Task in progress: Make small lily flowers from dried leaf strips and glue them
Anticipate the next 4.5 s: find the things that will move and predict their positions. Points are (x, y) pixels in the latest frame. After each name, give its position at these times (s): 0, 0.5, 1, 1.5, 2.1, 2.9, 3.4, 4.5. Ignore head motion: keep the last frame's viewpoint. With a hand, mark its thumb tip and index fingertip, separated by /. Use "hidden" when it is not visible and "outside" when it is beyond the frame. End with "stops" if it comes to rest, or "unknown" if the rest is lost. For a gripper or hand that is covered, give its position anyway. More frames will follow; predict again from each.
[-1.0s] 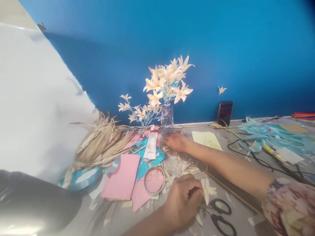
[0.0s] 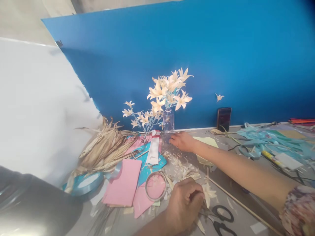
small dried-leaf lily flower: (209, 194) (197, 177) (176, 158) (193, 170) (195, 174) (169, 152) (171, 154) (172, 155)
left hand: (198, 197)/(203, 204) (195, 183)/(193, 188) (179, 162)/(178, 171) (192, 174)/(189, 168) (191, 175)/(190, 177) (172, 156)/(171, 157) (174, 158)/(174, 159) (176, 159)/(176, 161)
right hand: (174, 142)/(174, 143) (182, 139)/(180, 141) (196, 158)/(198, 168) (195, 164)/(198, 171) (195, 165)/(199, 173) (193, 179)/(185, 183) (194, 177)/(186, 183) (191, 182)/(186, 190)

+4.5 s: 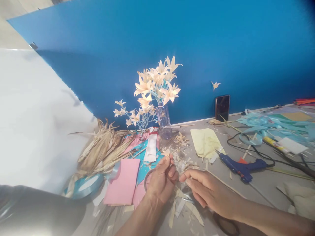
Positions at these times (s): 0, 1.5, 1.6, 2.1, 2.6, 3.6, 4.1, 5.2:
small dried-leaf lily flower: (167, 152) (173, 157) (173, 157) (174, 158) (176, 158) (178, 161) (179, 157) (175, 149)
left hand: (170, 156)/(171, 157) (176, 160)/(177, 164) (177, 160)/(177, 165) (178, 160)/(178, 166) (180, 161)/(179, 170) (183, 163)/(181, 172) (184, 166)/(186, 163) (182, 156)/(177, 158)
right hand: (186, 178)/(182, 186) (183, 183)/(192, 199) (183, 184)/(192, 200) (183, 177)/(189, 193) (184, 174)/(189, 191) (184, 172)/(185, 187) (186, 167)/(189, 183) (203, 177)/(195, 171)

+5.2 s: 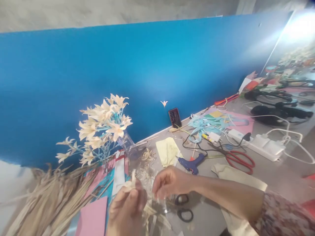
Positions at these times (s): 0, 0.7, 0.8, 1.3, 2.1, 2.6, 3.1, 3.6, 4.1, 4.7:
small dried-leaf lily flower: (131, 184) (101, 189) (103, 189) (108, 176) (116, 155) (119, 156) (120, 156) (123, 161) (133, 166) (129, 164)
left hand: (136, 190)/(135, 191) (108, 190)/(111, 199) (108, 191)/(110, 200) unknown
right hand: (157, 199)/(155, 192) (156, 163)/(155, 163) (155, 164)/(155, 164) (152, 159)/(151, 160) (147, 152)/(147, 154) (150, 158)/(149, 159) (153, 158)/(151, 159) (132, 177)/(137, 174) (131, 173)/(135, 173) (129, 174)/(133, 177)

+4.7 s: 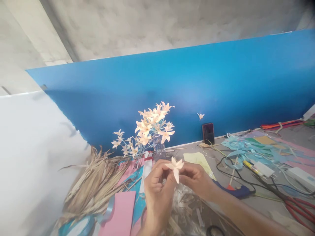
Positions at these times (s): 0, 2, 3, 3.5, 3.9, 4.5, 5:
small dried-leaf lily flower: (176, 167) (154, 180) (165, 153) (163, 149) (168, 150) (168, 143) (175, 146)
large red-handled scissors: (291, 204) hidden (238, 209) (205, 192) (206, 189) (216, 195) (213, 200)
left hand: (175, 169)/(175, 174) (168, 195)/(164, 194) (177, 165)/(173, 164) (173, 160)/(171, 161) (177, 161)/(175, 163) (182, 163)/(181, 165) (185, 168)/(185, 170)

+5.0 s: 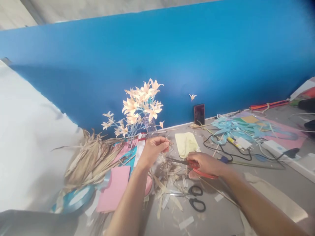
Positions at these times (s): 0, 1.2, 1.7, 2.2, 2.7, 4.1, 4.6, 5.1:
small dried-leaf lily flower: (162, 125) (168, 127) (163, 125) (159, 120) (152, 138) (174, 170) (171, 166) (171, 162)
large red-handled scissors: (192, 167) (190, 169) (189, 167) (220, 175) (264, 187) (259, 181) stops
left hand: (170, 143)/(170, 145) (174, 147)/(174, 148) (169, 142)/(171, 144) (164, 144)/(166, 144) (159, 162)/(160, 162) (174, 172)/(176, 180) (173, 169)/(175, 175) (172, 167)/(175, 168)
right hand: (189, 175)/(194, 169) (184, 175)/(197, 170) (185, 170)/(194, 169) unknown

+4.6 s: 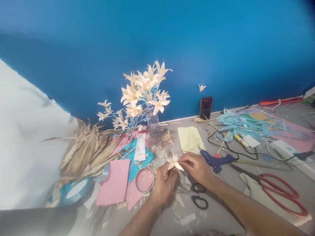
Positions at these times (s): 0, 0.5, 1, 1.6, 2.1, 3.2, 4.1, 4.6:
small dried-leaf lily flower: (174, 163) (174, 159) (171, 161) (155, 151) (151, 149) (162, 155) (175, 162) (176, 158)
left hand: (177, 168)/(179, 173) (176, 166)/(179, 166) (172, 164)/(173, 165) (160, 157)/(158, 161) (153, 155)/(154, 158) (169, 163)/(166, 165) (183, 172)/(179, 173) (179, 167)/(177, 166)
right hand: (180, 161)/(180, 166) (181, 163)/(181, 167) (178, 168)/(179, 172) (178, 152)/(177, 155) (173, 137)/(173, 139) (173, 170)/(177, 173) (182, 178)/(181, 180) (193, 163)/(190, 166)

